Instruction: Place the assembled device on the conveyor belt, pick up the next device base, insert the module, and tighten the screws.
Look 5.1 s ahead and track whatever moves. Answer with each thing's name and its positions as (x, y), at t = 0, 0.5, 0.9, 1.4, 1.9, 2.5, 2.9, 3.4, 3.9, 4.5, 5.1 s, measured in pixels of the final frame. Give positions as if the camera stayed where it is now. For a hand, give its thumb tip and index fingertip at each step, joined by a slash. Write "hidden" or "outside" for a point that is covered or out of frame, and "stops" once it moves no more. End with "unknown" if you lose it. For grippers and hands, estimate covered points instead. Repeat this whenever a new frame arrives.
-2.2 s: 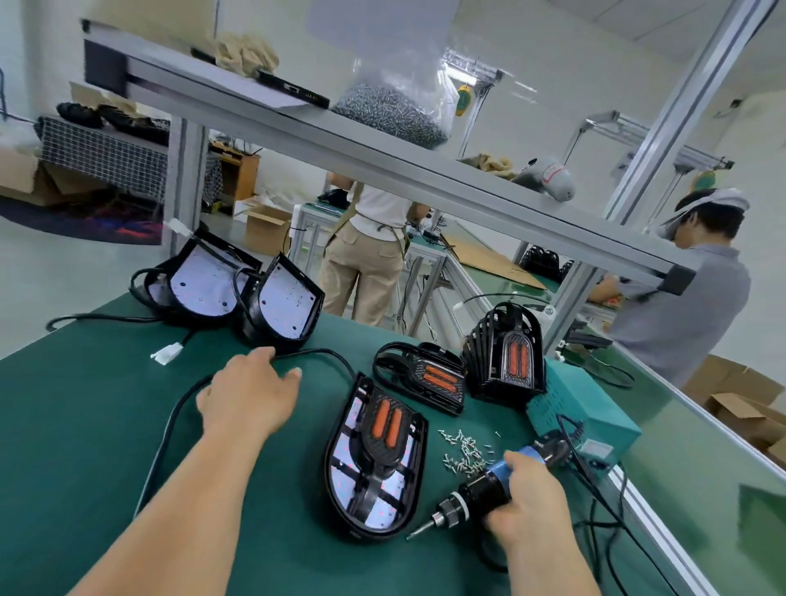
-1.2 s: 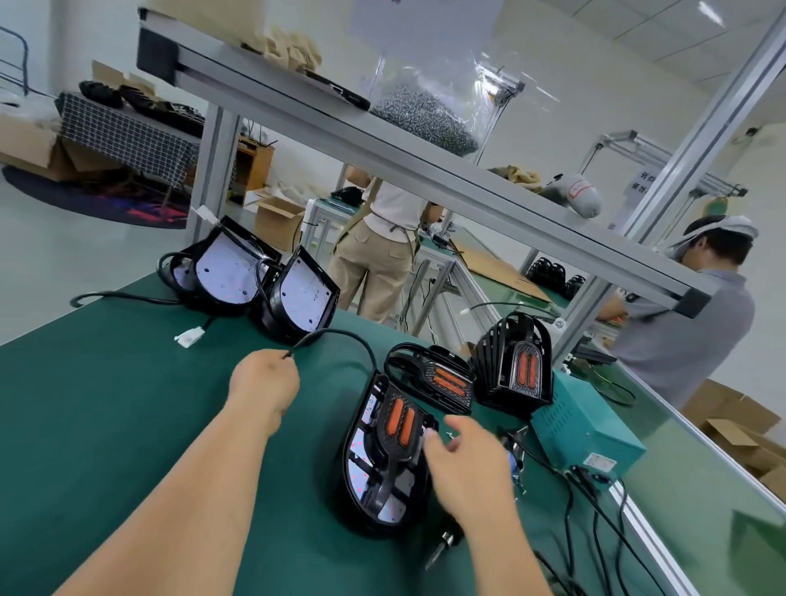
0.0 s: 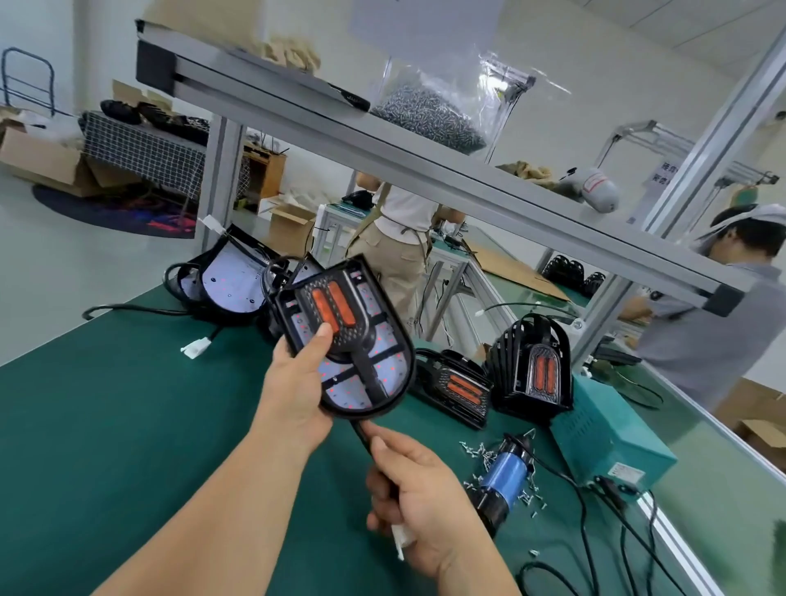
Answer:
assembled black lamp with orange strips: (345, 338) (248, 316) (377, 412) (404, 440) (403, 419) (490, 442) (754, 587) outside outside outside outside
left hand: (329, 330)/(327, 314) (233, 315)/(231, 302) (373, 389)/(389, 354) (405, 419)/(423, 411) (398, 393)/(403, 380) (490, 411)/(492, 403) (750, 532)/(721, 513) outside outside outside outside/(748, 490)
right hand: (371, 443)/(354, 428) (441, 455)/(418, 433) (567, 383)/(501, 367) (455, 354)/(425, 353) (464, 367)/(415, 365) (561, 414)/(490, 395) outside/(741, 517) outside outside outside outside

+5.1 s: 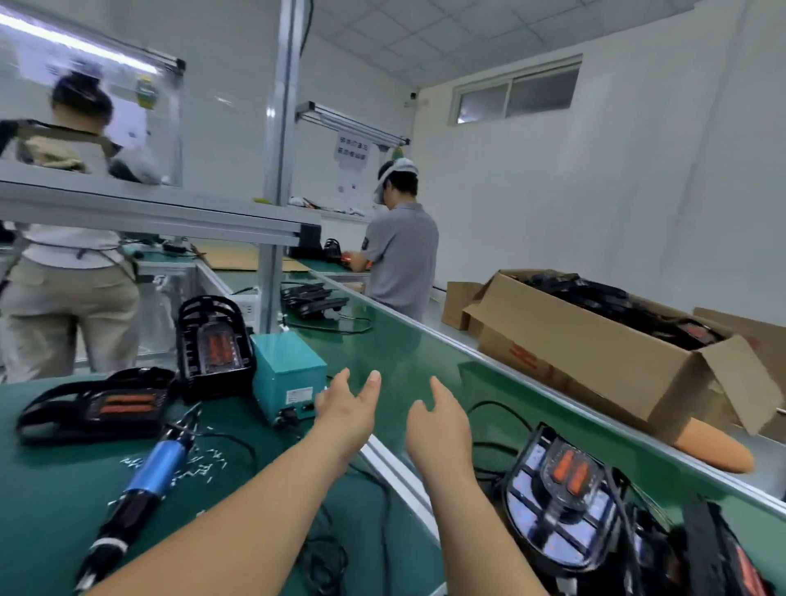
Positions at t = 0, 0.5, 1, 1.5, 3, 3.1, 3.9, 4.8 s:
left hand: (371, 367)/(342, 364) outside outside outside outside outside outside outside
right hand: (421, 400)/(432, 370) (82, 399)/(114, 363) outside outside outside outside outside outside

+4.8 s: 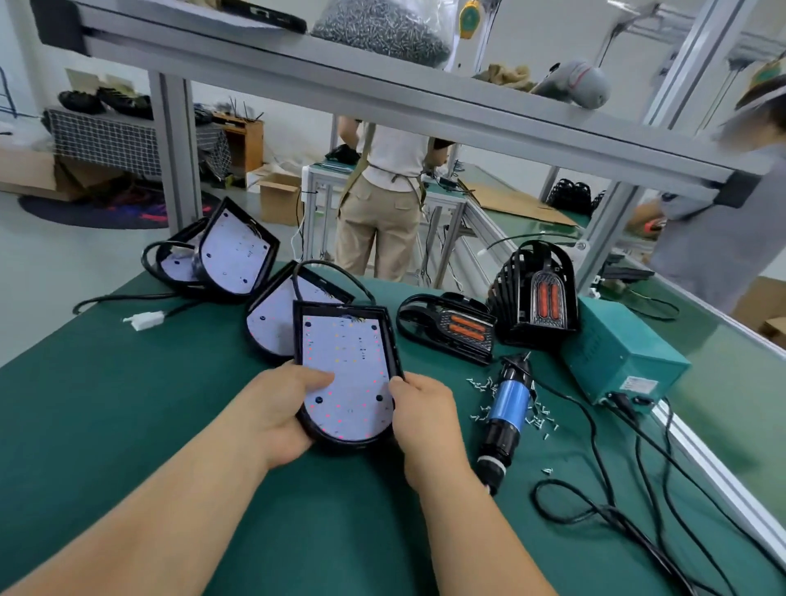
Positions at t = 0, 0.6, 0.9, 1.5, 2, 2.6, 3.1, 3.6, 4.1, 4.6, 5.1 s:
black lamp base with white LED board: (346, 375) (356, 382) (355, 381) (353, 381) (350, 382) (348, 375) (367, 376) (362, 366) (369, 369) (361, 359) (356, 357)
black insert module with orange strips: (447, 326) (447, 326) (446, 312) (433, 298) (347, 345) (346, 341) (370, 343) (366, 341) (370, 344) (360, 336) (353, 335)
left hand: (331, 385)/(344, 369) (335, 402)/(345, 370) (320, 329)/(354, 355) (310, 325)/(354, 351) (306, 327)/(352, 358) (342, 347)/(345, 344) (351, 331)/(370, 335) (322, 316)/(369, 329) (363, 347)/(370, 333) (353, 336)/(361, 325) (354, 340)/(359, 332)
right hand: (396, 395)/(410, 401) (423, 312)/(423, 308) (420, 316)/(413, 326) (431, 280)/(432, 289) (350, 389)/(345, 390) (344, 392)/(341, 379) (407, 316)/(383, 331) (344, 351)/(390, 322) (395, 324)/(379, 335) (367, 344)/(362, 338) (352, 379)/(350, 349)

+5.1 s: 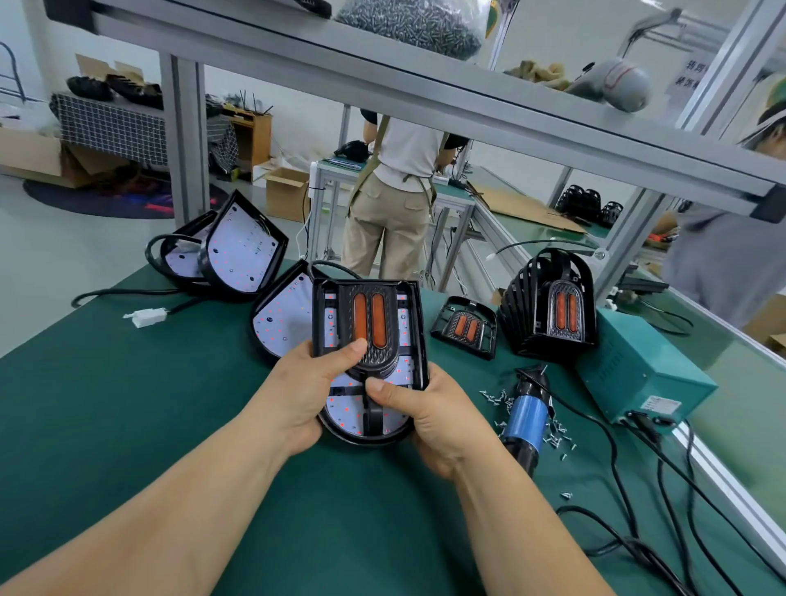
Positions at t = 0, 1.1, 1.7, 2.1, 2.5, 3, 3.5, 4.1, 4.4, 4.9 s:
blue and black electric screwdriver: (524, 430) (524, 430) (524, 430) (524, 430) (524, 430) (524, 430) (524, 430) (527, 437) (586, 406) (595, 398)
black lamp base with white LED board: (368, 366) (387, 388) (389, 386) (385, 391) (385, 389) (425, 362) (383, 406) (389, 418) (402, 434) (420, 415)
black insert module with orange strips: (368, 344) (390, 368) (391, 366) (389, 370) (390, 369) (434, 341) (386, 384) (388, 396) (397, 410) (409, 403)
left hand: (367, 348)/(372, 339) (387, 373)/(392, 358) (387, 371)/(394, 357) (386, 375)/(392, 363) (321, 318)/(387, 354) (342, 324)/(414, 368) (386, 382)/(372, 353) (395, 387)/(342, 323) (402, 400)/(382, 336) (583, 363)/(539, 352)
right hand: (364, 390)/(362, 358) (396, 353)/(390, 356) (397, 352)/(389, 355) (394, 356)/(387, 360) (399, 352)/(391, 354) (442, 332)/(404, 335) (395, 353)/(396, 381) (499, 425)/(535, 428) (568, 371)/(557, 383) (596, 344)/(539, 349)

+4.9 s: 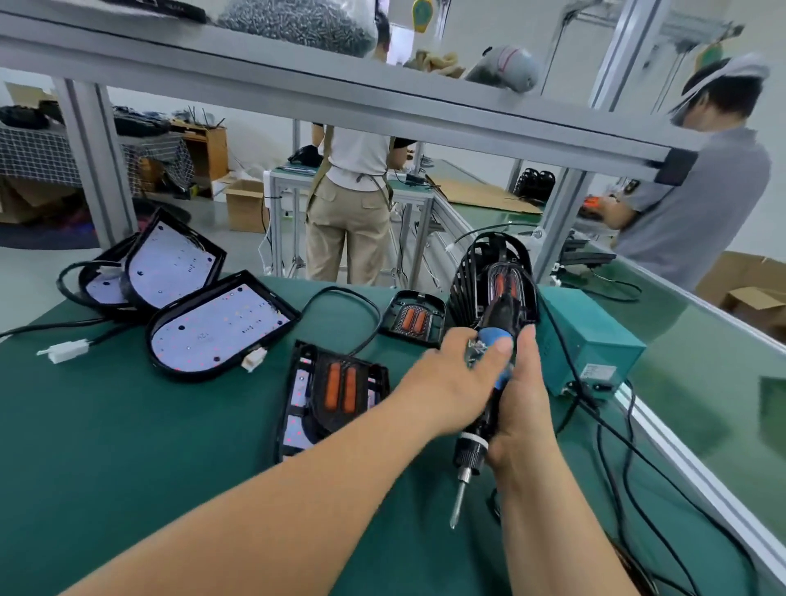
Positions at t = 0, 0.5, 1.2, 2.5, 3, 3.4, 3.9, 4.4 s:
blue and black electric screwdriver: (489, 375) (514, 378) (526, 373) (548, 369) (593, 376) (619, 390) (625, 389) (616, 381)
left hand: (503, 342)/(471, 335) (486, 333)/(485, 364) (429, 390)/(443, 387) (513, 351)/(510, 363) (455, 350)/(449, 378) (457, 362)/(458, 379) (459, 363)/(458, 381) (467, 355)/(460, 387)
right hand: (516, 322)/(464, 333) (534, 328)/(481, 348) (543, 323)/(493, 349) (534, 322)/(500, 327) (591, 331)/(579, 342) (632, 350)/(622, 364) (631, 345)/(625, 359) (619, 339)/(608, 345)

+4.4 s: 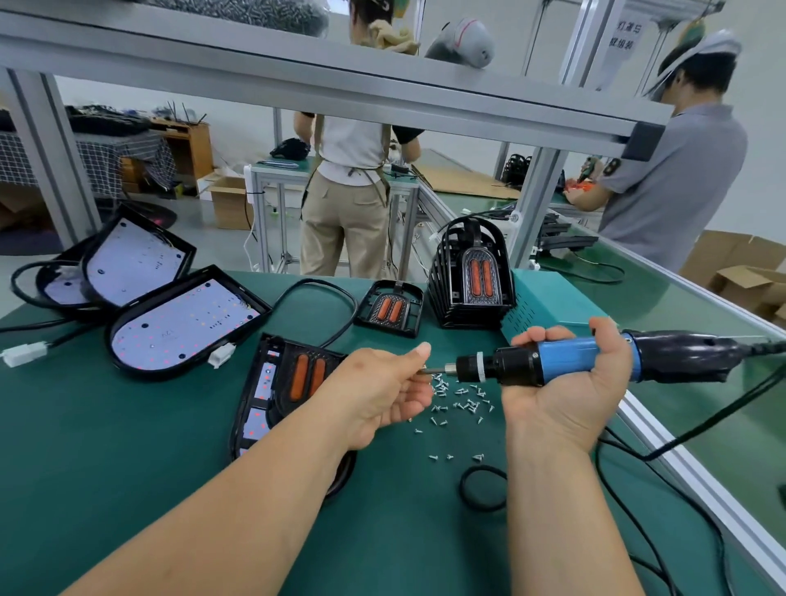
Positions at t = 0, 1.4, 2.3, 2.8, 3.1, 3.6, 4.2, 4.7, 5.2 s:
blue and black electric screwdriver: (571, 360) (480, 285) (437, 293) (440, 297) (442, 296) (440, 297) (443, 305) (523, 358) (536, 381)
black lamp base with white LED board: (285, 406) (301, 388) (298, 406) (302, 407) (303, 407) (307, 408) (307, 409) (308, 413) (301, 407)
black insert module with orange strips: (302, 391) (314, 371) (306, 389) stops
small silver screw: (419, 371) (355, 334) (333, 361) (334, 362) (334, 363) (335, 363) (336, 363) hidden hidden
left hand: (433, 342)/(429, 375) (316, 378)/(306, 338) (305, 389)/(313, 376) (306, 394)/(313, 381) (308, 392)/(312, 382) (310, 392)/(308, 379) (307, 391)/(312, 381) (316, 368)/(289, 344) (385, 408)/(400, 417)
right hand: (582, 318)/(575, 325) (470, 247)/(481, 247) (410, 264)/(428, 265) (418, 267)/(431, 273) (420, 266)/(433, 276) (420, 266)/(432, 280) (426, 272)/(438, 277) (533, 319)/(530, 336) (555, 343)/(541, 362)

